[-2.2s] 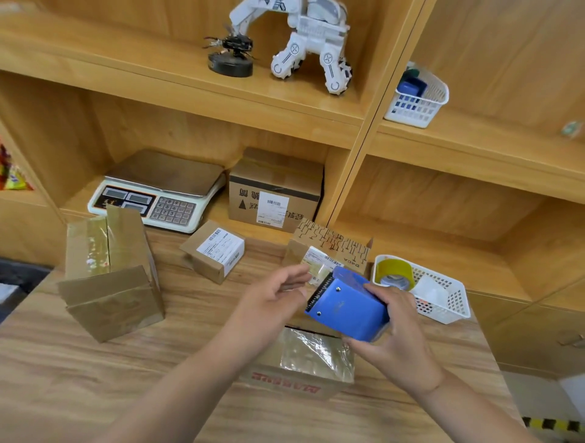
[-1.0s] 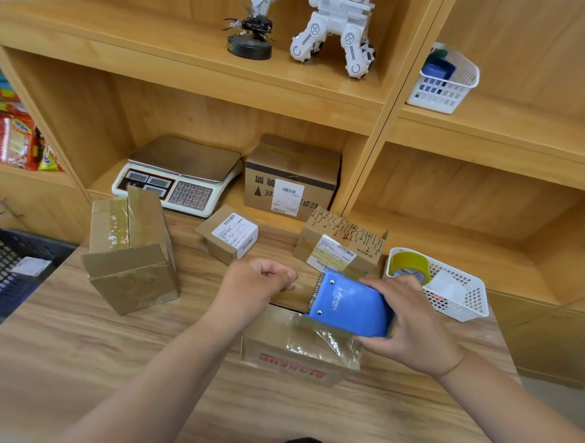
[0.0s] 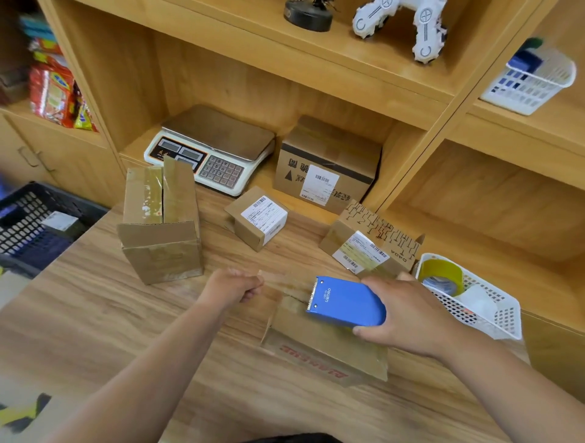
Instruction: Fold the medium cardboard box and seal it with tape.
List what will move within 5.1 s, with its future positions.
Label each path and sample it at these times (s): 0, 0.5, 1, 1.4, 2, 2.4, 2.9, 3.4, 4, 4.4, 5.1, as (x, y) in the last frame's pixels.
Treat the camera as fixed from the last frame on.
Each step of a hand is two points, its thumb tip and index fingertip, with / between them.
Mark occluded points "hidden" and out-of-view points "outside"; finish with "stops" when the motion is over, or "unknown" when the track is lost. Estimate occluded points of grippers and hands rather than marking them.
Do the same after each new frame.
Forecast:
blue tape dispenser: (347, 301) (342, 302) (342, 304) (343, 307) (345, 307) (351, 305) (410, 326) (416, 335) (416, 337) (470, 371) (440, 372)
left hand: (261, 279)/(262, 285) (261, 286)/(261, 292) (278, 292)/(273, 302) (265, 295)/(254, 278) (311, 336)/(301, 254) (309, 339)/(308, 255) (312, 335)/(315, 259) (326, 356)/(351, 273) (326, 354)/(350, 273) (327, 355)/(351, 274) (325, 357)/(352, 279)
right hand: (348, 331)/(354, 294) (343, 329)/(350, 292) (342, 330)/(348, 292) (342, 332)/(349, 295) (345, 332)/(352, 295) (350, 330)/(357, 292) (410, 356)/(414, 321) (414, 369)/(416, 328) (415, 368)/(419, 329) (480, 407)/(466, 362) (443, 399)/(444, 369)

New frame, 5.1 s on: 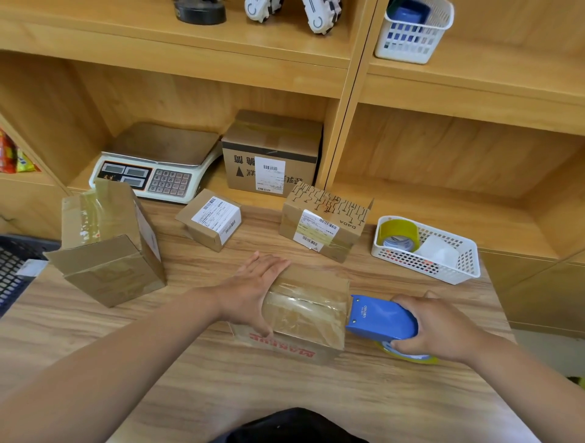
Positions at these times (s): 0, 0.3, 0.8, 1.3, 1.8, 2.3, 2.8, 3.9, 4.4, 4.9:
blue tape dispenser: (383, 321) (382, 323) (382, 324) (354, 273) (261, 273) (238, 274) (321, 291) (378, 317) (357, 321) (367, 323)
medium cardboard box with red print: (292, 312) (295, 313) (288, 307) (299, 313) (253, 315) (247, 316) (250, 310) (262, 310) (269, 317) (265, 311)
left hand: (275, 333)/(291, 254) (282, 337)/(304, 264) (344, 356)/(365, 278) (310, 324)/(312, 232) (239, 316)/(248, 262) (222, 307)/(228, 254) (225, 309)/(242, 255) (228, 308)/(242, 253) (279, 337)/(305, 260) (314, 356)/(333, 281)
right hand: (387, 344)/(388, 317) (390, 349)/(385, 319) (390, 352)/(381, 319) (358, 306)/(363, 270) (266, 296)/(255, 241) (249, 292)/(225, 237) (333, 316)/(305, 265) (399, 341)/(370, 288) (366, 346)/(347, 293) (371, 348)/(360, 291)

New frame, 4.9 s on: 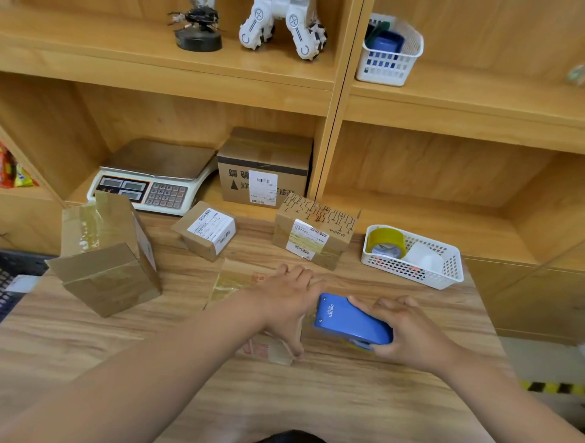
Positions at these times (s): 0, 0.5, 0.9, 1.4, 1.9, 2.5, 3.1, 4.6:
blue tape dispenser: (354, 322) (339, 294) (253, 309) (255, 305) (263, 308) (353, 318) (411, 338) (392, 341)
medium cardboard box with red print: (258, 311) (272, 325) (264, 347) (263, 349) (268, 348) (273, 340) (283, 341) (285, 333)
left hand: (304, 353)/(322, 283) (273, 339)/(292, 251) (206, 346)/(225, 276) (232, 343)/(234, 268) (234, 342)/(242, 278) (237, 342)/(247, 281) (245, 347)/(259, 288) (335, 372)/(359, 294)
right hand: (357, 344)/(347, 292) (351, 320)/(331, 265) (263, 321)/(240, 273) (264, 320)/(242, 275) (275, 321)/(249, 275) (368, 343)/(336, 297) (432, 365)/(394, 312) (399, 364)/(384, 309)

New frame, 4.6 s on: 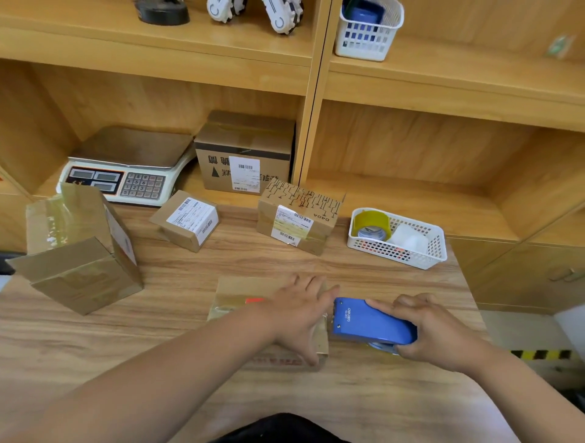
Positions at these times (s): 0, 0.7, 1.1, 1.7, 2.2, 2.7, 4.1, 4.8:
blue tape dispenser: (375, 323) (279, 276) (239, 276) (293, 273) (361, 283) (373, 288) (372, 307) (372, 309)
medium cardboard box with red print: (270, 322) (249, 316) (241, 318) (248, 309) (254, 306) (259, 306) (253, 297) (249, 302)
left hand: (320, 357)/(343, 279) (248, 319)/(238, 224) (222, 317)/(213, 230) (223, 315)/(224, 239) (227, 317)/(231, 248) (227, 316)/(231, 249) (318, 301)/(325, 259) (316, 283)/(312, 285)
right hand: (382, 346)/(367, 293) (289, 290)/(259, 250) (244, 298)/(220, 247) (303, 295)/(271, 257) (374, 302)/(344, 263) (390, 307)/(355, 269) (383, 338)/(367, 286) (392, 339)/(365, 289)

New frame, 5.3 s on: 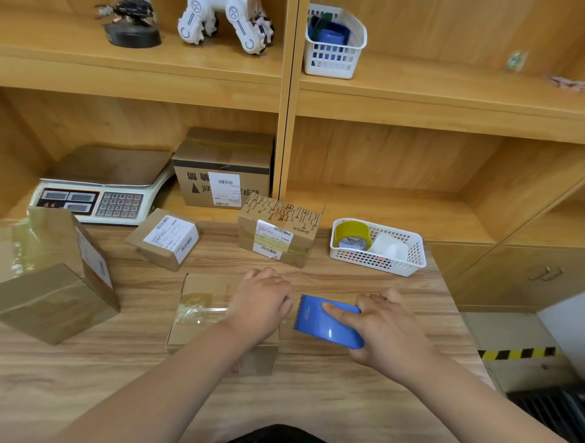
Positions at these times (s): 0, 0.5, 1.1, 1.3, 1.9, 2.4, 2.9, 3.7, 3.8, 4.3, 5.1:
blue tape dispenser: (332, 322) (322, 312) (346, 307) (342, 304) (345, 325) (329, 317) stops
medium cardboard box with red print: (226, 322) (226, 322) (209, 323) (209, 326) (209, 321) (207, 319) (208, 314) (201, 311) (201, 310) (209, 309) (202, 310)
left hand: (288, 306)/(282, 310) (279, 310)/(278, 307) (262, 293)/(262, 298) (265, 279)/(265, 290) (257, 283)/(266, 288) (251, 281)/(261, 277) (228, 300)/(233, 266) (229, 316)/(213, 289) (229, 316)/(214, 287) (226, 308)/(229, 281) (179, 306)/(185, 291)
right hand: (359, 372)/(332, 320) (329, 329)/(308, 290) (352, 323)/(338, 287) (347, 348)/(349, 306) (295, 299)/(293, 308) (274, 280)/(277, 298) (261, 289)/(263, 306) (237, 321)/(258, 285) (233, 322)/(253, 283) (237, 316)/(237, 292) (228, 323)/(221, 299)

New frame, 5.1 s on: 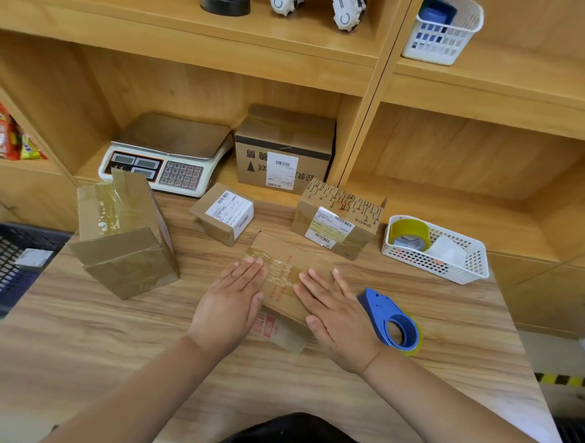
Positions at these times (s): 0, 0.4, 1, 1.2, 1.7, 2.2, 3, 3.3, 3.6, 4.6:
medium cardboard box with red print: (279, 292) (280, 290) (288, 319) (290, 318) (289, 318) (289, 319) (290, 323) (288, 321) (290, 319) (277, 281)
left hand: (260, 285)/(259, 271) (256, 290)/(265, 273) (279, 291)/(258, 254) (285, 289)/(270, 264) (273, 260)/(264, 271) (271, 263)/(264, 275) (274, 263)/(269, 271) (274, 263)/(266, 261) (264, 256)/(247, 261) (283, 322)/(251, 269)
right hand: (305, 309)/(296, 284) (277, 303)/(274, 260) (278, 308)/(299, 240) (275, 299)/(284, 260) (274, 257)/(298, 262) (278, 315)/(285, 250) (283, 339)/(288, 275) (295, 338)/(294, 277) (302, 273)/(314, 248) (278, 318)/(309, 270)

